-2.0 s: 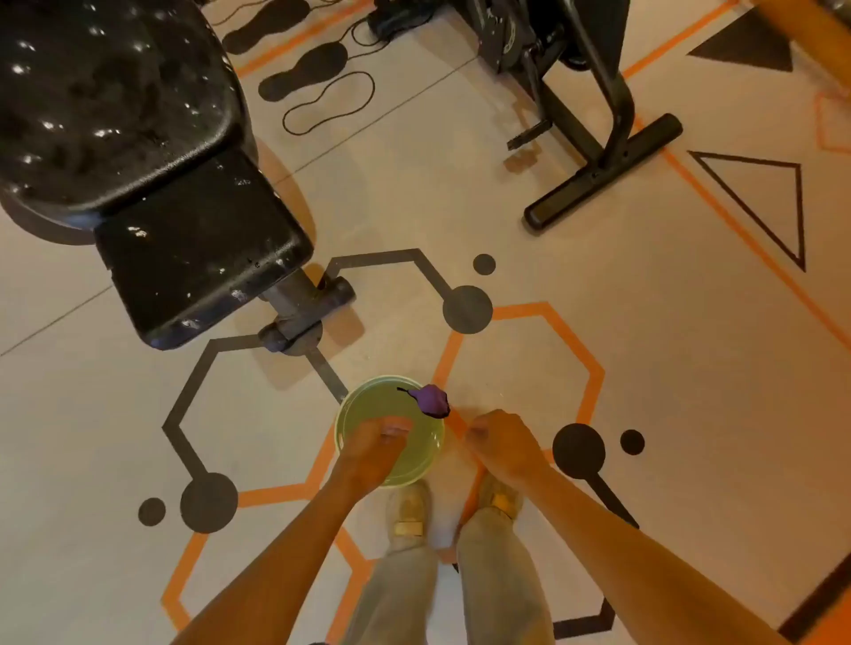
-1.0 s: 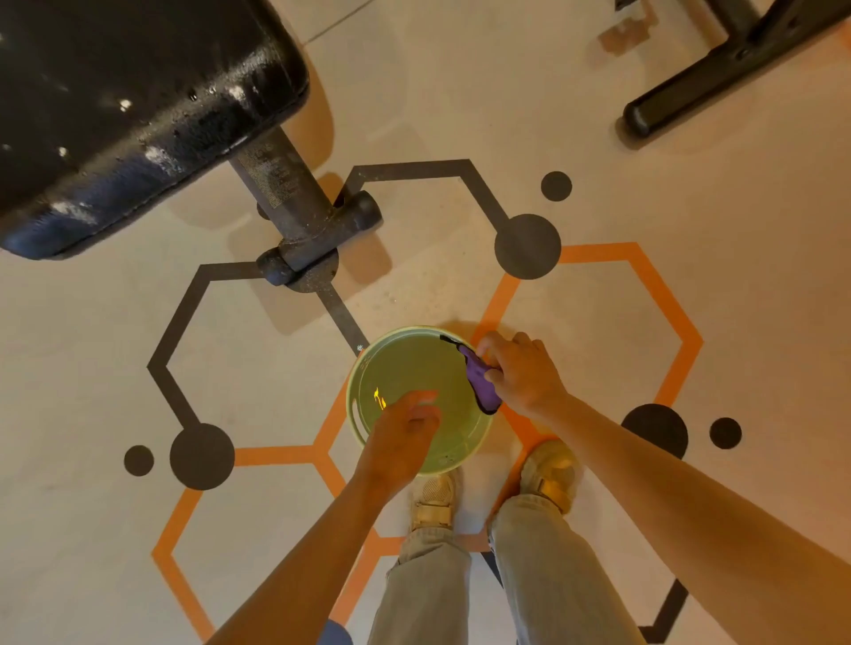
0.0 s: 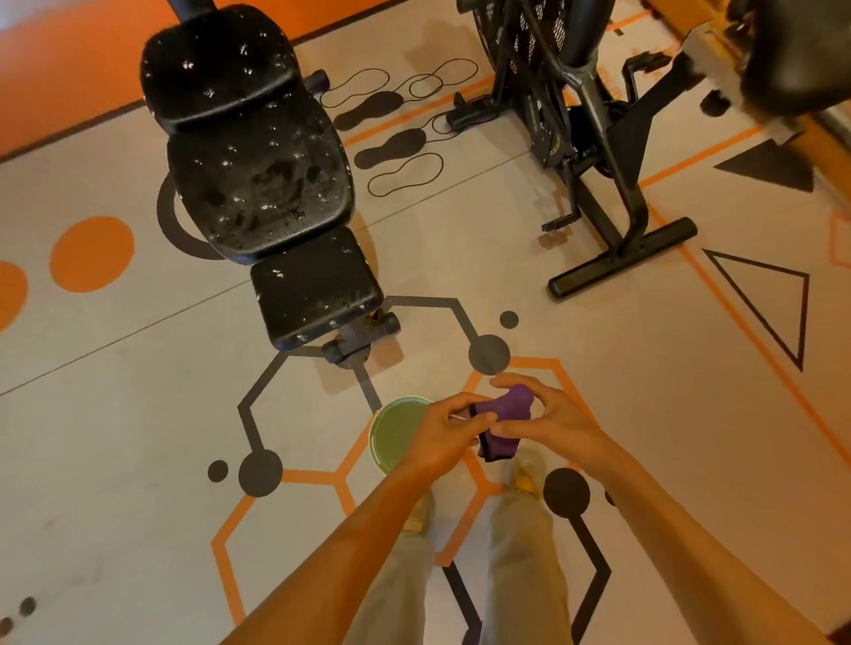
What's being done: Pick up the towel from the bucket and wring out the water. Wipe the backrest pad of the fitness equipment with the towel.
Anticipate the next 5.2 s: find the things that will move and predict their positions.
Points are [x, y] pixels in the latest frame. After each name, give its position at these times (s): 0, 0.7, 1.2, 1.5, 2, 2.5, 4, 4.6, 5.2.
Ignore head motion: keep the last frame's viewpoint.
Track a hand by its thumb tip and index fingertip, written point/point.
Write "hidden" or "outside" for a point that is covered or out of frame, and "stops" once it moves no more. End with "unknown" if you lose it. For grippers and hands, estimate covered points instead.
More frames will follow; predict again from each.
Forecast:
purple towel: [501, 422] [718, 439] [660, 270] [604, 169] [453, 25] outside [238, 12] [226, 8] [226, 7]
left hand: [492, 416]/[495, 409] [458, 462]/[455, 456] [430, 279]/[435, 278] [416, 186]/[421, 185] [374, 174]/[376, 166] [270, 59]/[273, 64] [217, 48]/[209, 47] stops
right hand: [495, 426]/[493, 385] [712, 435]/[708, 425] [655, 273]/[658, 274] [600, 168]/[611, 174] [454, 31]/[459, 33] outside/[344, 4] [243, 27]/[235, 21] [230, 23]/[223, 9] [223, 16]/[221, 3]

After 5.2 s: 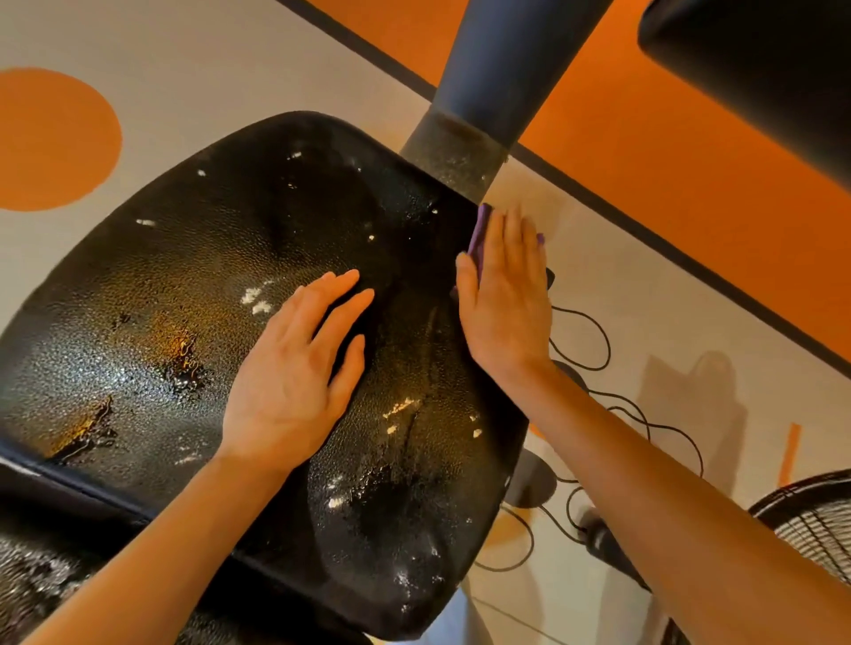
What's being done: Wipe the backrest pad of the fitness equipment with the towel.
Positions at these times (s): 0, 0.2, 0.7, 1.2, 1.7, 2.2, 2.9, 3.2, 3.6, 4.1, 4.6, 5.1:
purple towel: [497, 246] [477, 333] [459, 221] [419, 211] [452, 217] [487, 223] [391, 164] [351, 171] [355, 195] [366, 319] [347, 167] [250, 174]
left hand: [360, 335]/[360, 289] [360, 334]/[361, 288] [345, 332]/[354, 282] [302, 284]/[295, 237] [302, 287]/[297, 238] [299, 285]/[295, 237] [300, 284]/[299, 237] [301, 285]/[299, 238] [182, 351]/[164, 291] [178, 368]/[135, 310] [177, 362]/[133, 304] [181, 362]/[143, 305]
right hand: [471, 254]/[505, 212] [446, 360]/[466, 305] [436, 222]/[457, 181] [393, 224]/[415, 178] [431, 228]/[448, 183] [471, 233]/[480, 205] [370, 139]/[371, 141] [332, 184]/[324, 130] [323, 203]/[334, 152] [348, 343]/[348, 279] [315, 163]/[336, 120] [213, 182]/[209, 113]

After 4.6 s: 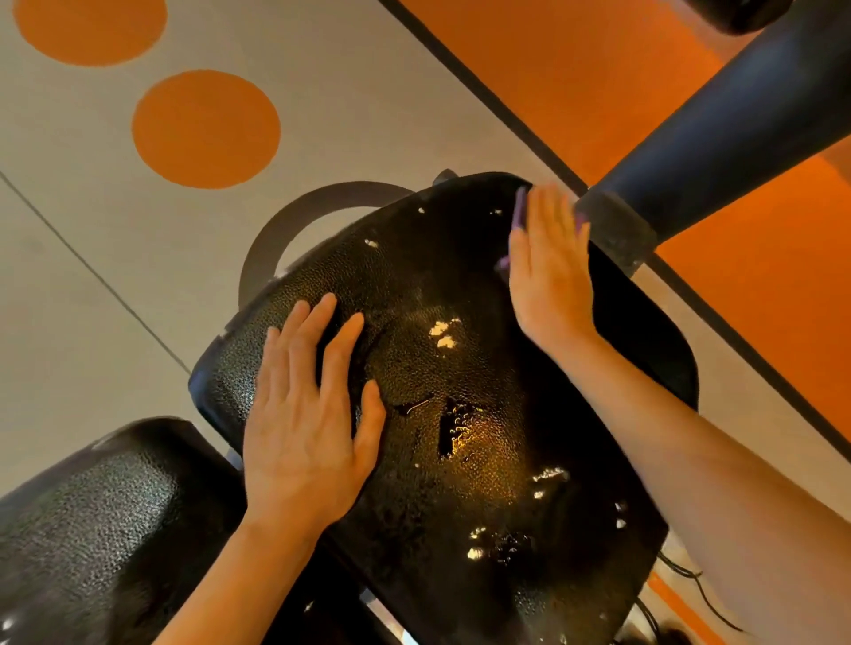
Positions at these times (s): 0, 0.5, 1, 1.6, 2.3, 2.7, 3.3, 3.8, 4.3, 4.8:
purple towel: [540, 233] [463, 222] [399, 240] [507, 220] [494, 387] [489, 401] [466, 250] [430, 254] [312, 300] [378, 278]
left hand: [371, 377]/[345, 313] [374, 377]/[349, 315] [375, 381]/[349, 318] [370, 381]/[348, 316] [370, 377]/[347, 315] [317, 422]/[281, 349] stops
right hand: [519, 224]/[538, 189] [433, 223]/[445, 164] [395, 263]/[370, 201] [485, 220]/[497, 172] [475, 417]/[467, 350] [473, 431]/[458, 364] [438, 248]/[458, 204] [402, 261]/[416, 201] [289, 330]/[262, 272] [369, 285]/[352, 228]

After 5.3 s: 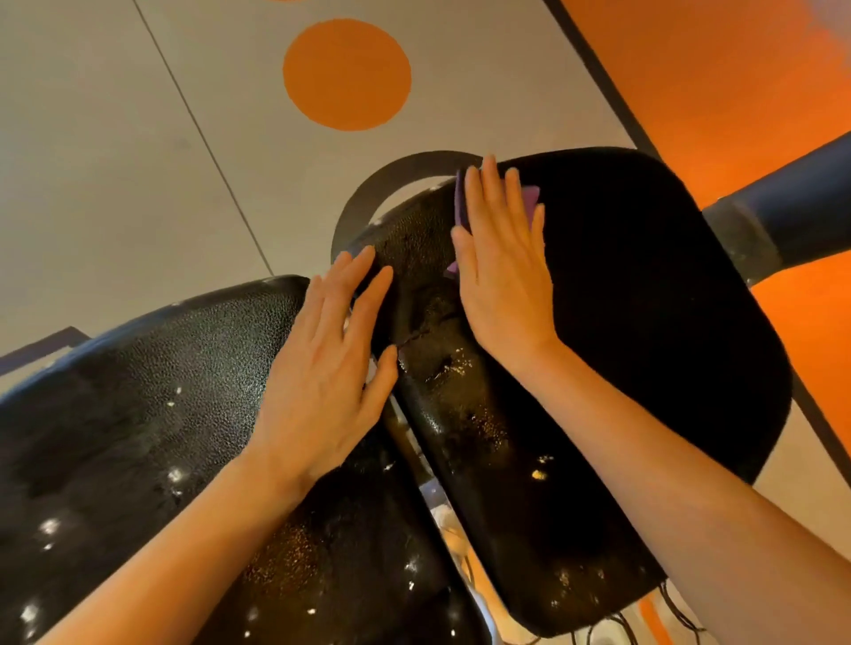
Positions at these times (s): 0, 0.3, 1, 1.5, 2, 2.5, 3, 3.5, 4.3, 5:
purple towel: [493, 217] [503, 237] [432, 375] [457, 411] [453, 374] [491, 314] [507, 391] [526, 558] [538, 475] [627, 396]
left hand: [396, 344]/[384, 270] [346, 373]/[320, 305] [346, 371]/[318, 303] [371, 422]/[354, 345] [383, 440]/[370, 373] [382, 440]/[372, 381] [431, 464]/[427, 399] [437, 470]/[428, 402] [480, 501]/[471, 426] [476, 497]/[463, 423]
right hand: [465, 233]/[481, 180] [475, 236]/[495, 186] [423, 420]/[390, 360] [441, 454]/[418, 390] [432, 399]/[425, 338] [466, 327]/[479, 270] [490, 422]/[493, 360] [493, 595]/[493, 523] [502, 504]/[519, 432] [590, 406]/[629, 355]

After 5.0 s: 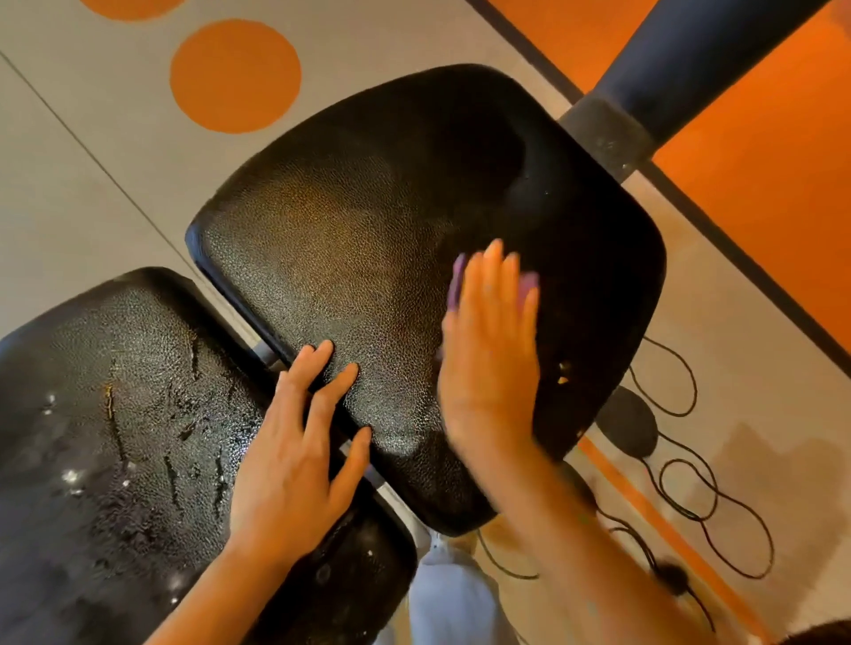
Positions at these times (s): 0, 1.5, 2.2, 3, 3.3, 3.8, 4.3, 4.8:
purple towel: [488, 299] [507, 419] [606, 301] [592, 307] [506, 424] [515, 464] [482, 540] [568, 449]
left hand: [365, 429]/[346, 367] [401, 439]/[405, 381] [419, 436]/[432, 383] [419, 434]/[429, 385] [419, 436]/[431, 384] [457, 469]/[488, 413] [462, 480]/[498, 436] [469, 487]/[513, 449]
right hand: [456, 317]/[483, 260] [473, 429]/[511, 378] [569, 301]/[621, 259] [560, 307]/[605, 258] [481, 444]/[500, 374] [472, 470]/[516, 424] [475, 535]/[538, 509] [577, 453]/[600, 417]

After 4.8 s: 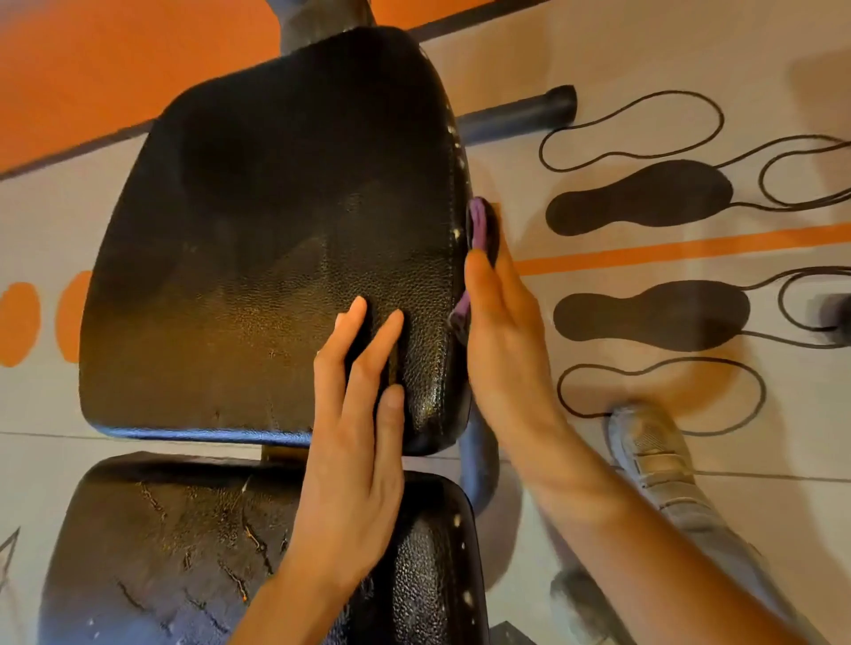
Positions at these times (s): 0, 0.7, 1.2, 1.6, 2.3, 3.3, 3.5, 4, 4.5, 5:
purple towel: [476, 259] [446, 242] [452, 147] [452, 113] [429, 104] [407, 52] [411, 81] [436, 215] [330, 214] [182, 175]
left hand: [394, 383]/[397, 311] [387, 229]/[385, 180] [387, 230]/[387, 178] [391, 229]/[390, 175] [376, 137]/[373, 92] [377, 139]/[375, 90] [376, 140]/[373, 95] [354, 152]/[343, 106] [184, 327]/[166, 280] [92, 353]/[66, 318]
right hand: [474, 251]/[473, 202] [441, 240]/[455, 168] [454, 137]/[447, 85] [451, 97]/[423, 75] [432, 114]/[422, 59] [406, 49]/[398, 32] [405, 77]/[414, 31] [422, 225]/[448, 159] [305, 222]/[317, 137] [170, 182]/[149, 114]

